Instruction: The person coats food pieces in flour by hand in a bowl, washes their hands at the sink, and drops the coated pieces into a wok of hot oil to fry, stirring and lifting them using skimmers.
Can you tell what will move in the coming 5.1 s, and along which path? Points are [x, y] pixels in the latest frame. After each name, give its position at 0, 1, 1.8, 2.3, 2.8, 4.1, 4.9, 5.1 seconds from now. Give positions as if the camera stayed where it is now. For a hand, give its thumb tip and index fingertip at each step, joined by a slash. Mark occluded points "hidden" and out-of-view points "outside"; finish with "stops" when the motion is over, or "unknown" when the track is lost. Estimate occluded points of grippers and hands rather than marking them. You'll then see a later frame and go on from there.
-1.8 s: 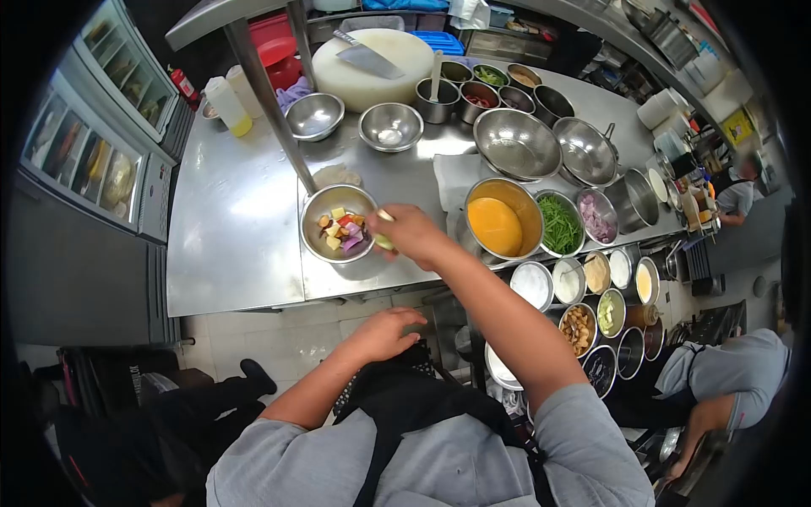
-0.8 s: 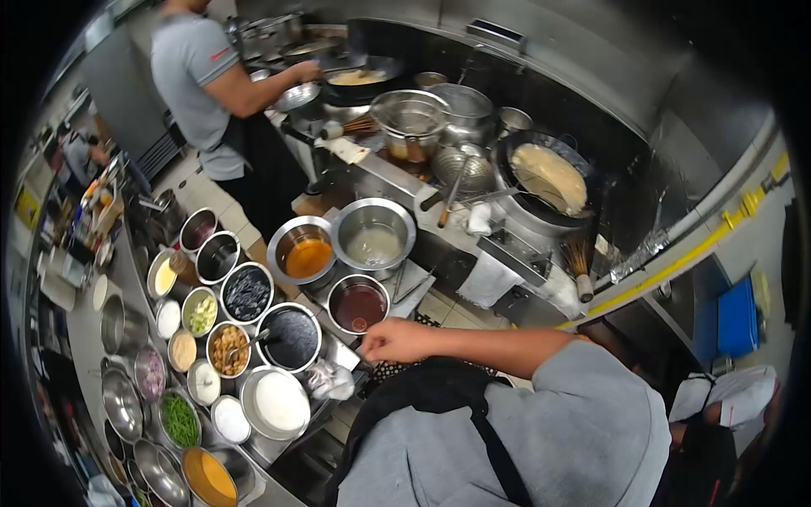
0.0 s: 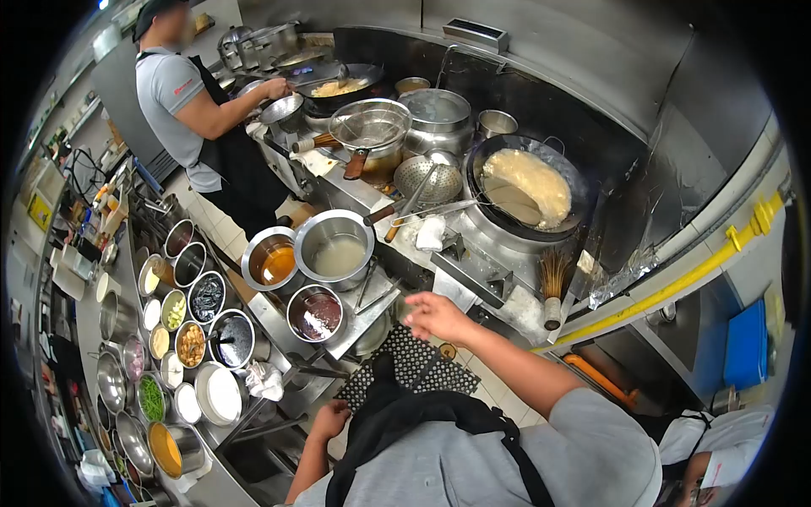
large mesh strainer with wooden handle: [370, 128] [455, 116] [592, 161] [598, 183] [593, 179] [581, 159] [552, 167] [571, 175]
fine mesh skimmer with metal handle: [509, 200] [508, 204] [504, 195] [507, 199] [498, 190] stops
left hand: [347, 414]/[345, 407] [422, 209]/[425, 198] [468, 200]/[462, 195] [473, 203]/[468, 198] [464, 190]/[459, 184] [461, 198]/[455, 191] [468, 202]/[460, 195] [466, 202]/[460, 196]
right hand: [410, 319]/[407, 306] [457, 172]/[454, 172] [603, 207]/[604, 206] [600, 240]/[602, 233] [594, 225]/[598, 221] [588, 211]/[590, 202] [560, 210]/[558, 208] [569, 222]/[574, 219]

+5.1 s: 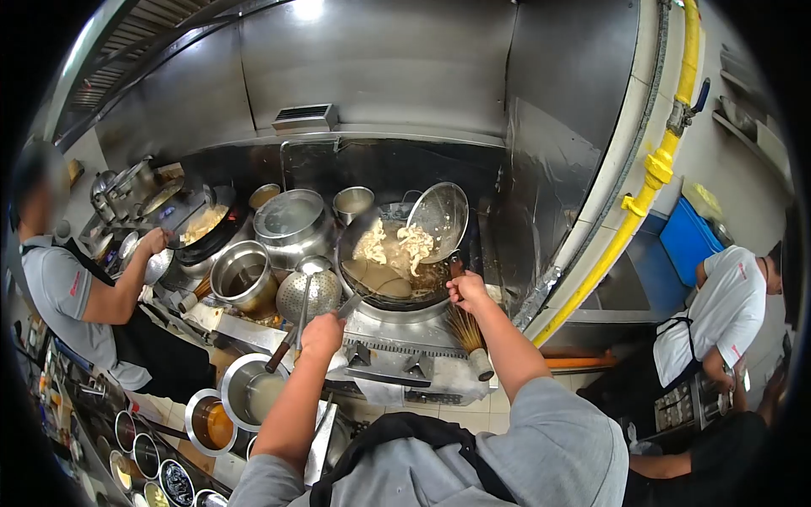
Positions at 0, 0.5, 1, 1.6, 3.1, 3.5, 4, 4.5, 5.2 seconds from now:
large mesh strainer with wooden handle: [438, 226] [465, 218] [431, 217] [487, 202] [456, 213] [489, 200] [475, 203] [440, 226] [437, 256]
right hand: [453, 281]/[457, 273] [473, 279]/[476, 271] [444, 265]/[445, 261] [490, 256]/[491, 253] [468, 268]/[472, 263] [495, 261]/[498, 251] [500, 268]/[502, 256] [485, 280]/[480, 267] [476, 297]/[475, 296]

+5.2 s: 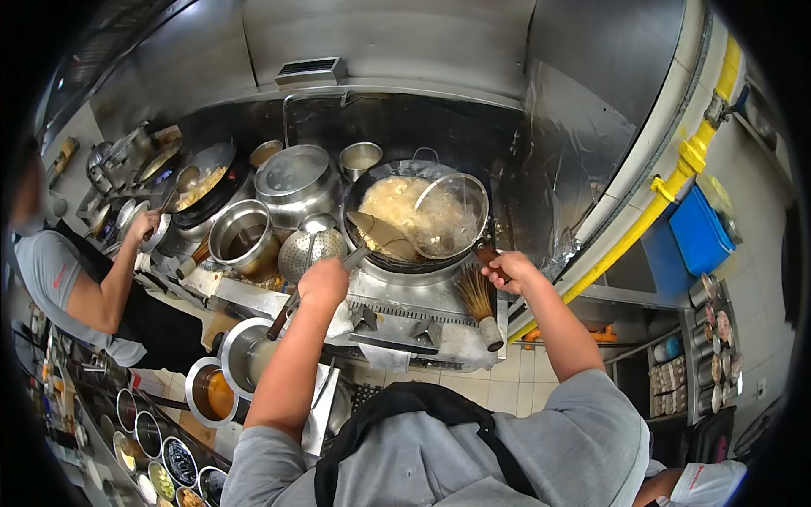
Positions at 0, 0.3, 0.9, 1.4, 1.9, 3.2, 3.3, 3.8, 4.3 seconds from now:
large mesh strainer with wooden handle: [452, 218] [466, 210] [503, 196] [426, 174] [446, 168] [467, 174] [460, 176] [426, 169] [406, 194]
right hand: [493, 264]/[491, 263] [505, 260]/[504, 256] [517, 237]/[521, 232] [482, 212]/[477, 202] [499, 199]/[497, 193] [498, 221]/[491, 214] [500, 224]/[492, 218] [447, 205]/[444, 201] [415, 209]/[413, 210]

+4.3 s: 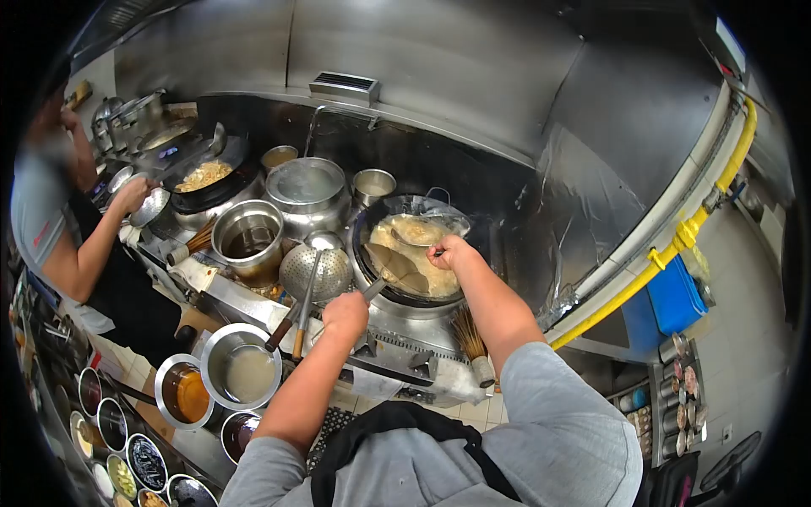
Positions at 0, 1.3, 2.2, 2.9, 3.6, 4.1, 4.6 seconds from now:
large mesh strainer with wooden handle: [428, 231] [423, 225] [522, 211] [475, 226] [451, 233] [447, 233] [453, 221]
fine mesh skimmer with metal handle: [394, 270] [396, 268] [407, 265] [409, 264] [407, 267] [413, 268] [403, 268]
left hand: [368, 305]/[358, 305] [368, 300]/[356, 300] [374, 301]/[362, 301] [377, 300]/[366, 298] [377, 302]/[367, 298] [378, 307]/[369, 301] [354, 323]/[350, 303]
right hand: [434, 247]/[432, 247] [415, 245]/[416, 244] [525, 263]/[527, 257] [489, 287]/[487, 284] [480, 287]/[477, 280] [481, 279]/[483, 268] [497, 275]/[494, 265]

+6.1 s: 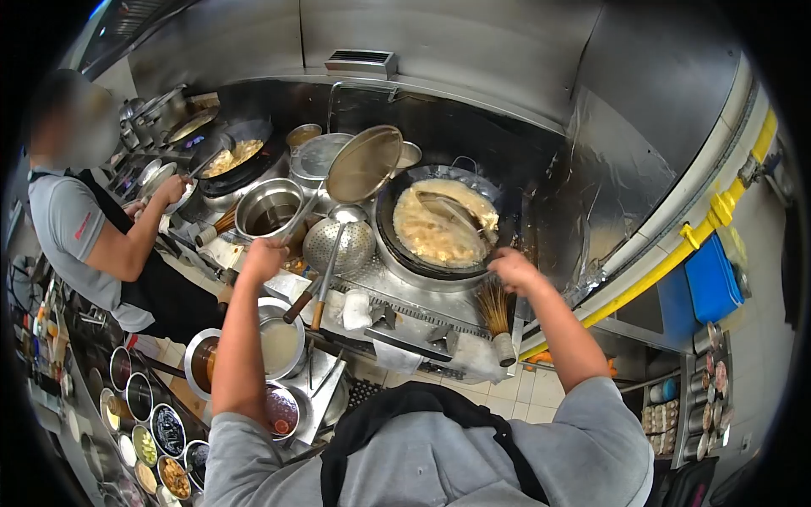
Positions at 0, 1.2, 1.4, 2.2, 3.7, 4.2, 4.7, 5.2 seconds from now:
large mesh strainer with wooden handle: [456, 222] [425, 236] [427, 235] [420, 239] [427, 245] [419, 243] [410, 241] [419, 242]
fine mesh skimmer with metal handle: [361, 167] [504, 188] [517, 188] [478, 212] [497, 226] [474, 180] [490, 228] [468, 211]
left hand: [283, 253]/[284, 242] [469, 264]/[475, 276] [395, 265]/[376, 235] [376, 263]/[374, 245] [401, 271]/[395, 259] [398, 268]/[392, 257] stops
right hand: [491, 266]/[493, 264] [473, 275]/[473, 271] [514, 283]/[513, 275] [515, 294]/[514, 281] [478, 308]/[478, 303] [496, 265]/[495, 254] [490, 301]/[484, 304] [471, 257]/[471, 258]

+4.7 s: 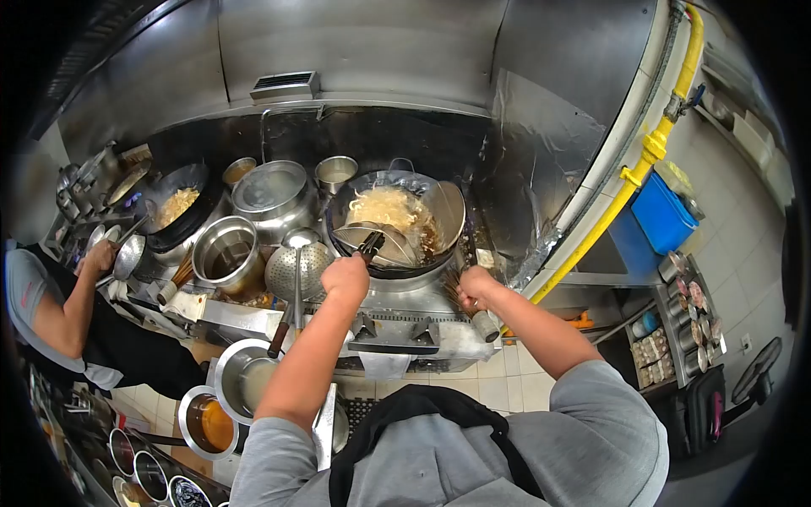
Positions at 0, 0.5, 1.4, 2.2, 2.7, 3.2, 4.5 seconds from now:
large mesh strainer with wooden handle: [375, 245] [384, 244] [389, 245] [397, 243] stops
fine mesh skimmer with metal handle: [444, 217] [419, 206] [446, 194] [408, 204] [463, 178] [460, 181] [436, 195]
left hand: [361, 269]/[355, 264] [365, 270]/[361, 265] [375, 282]/[365, 268] [384, 270]/[371, 264] [380, 267]/[367, 261] [380, 275]/[367, 269] [384, 276]/[371, 267]
right hand: [461, 283]/[457, 287] [432, 248]/[432, 248] [484, 245]/[480, 241] [442, 249]/[438, 250] [499, 247]/[494, 243] [491, 250]/[488, 246] [478, 276]/[472, 266]

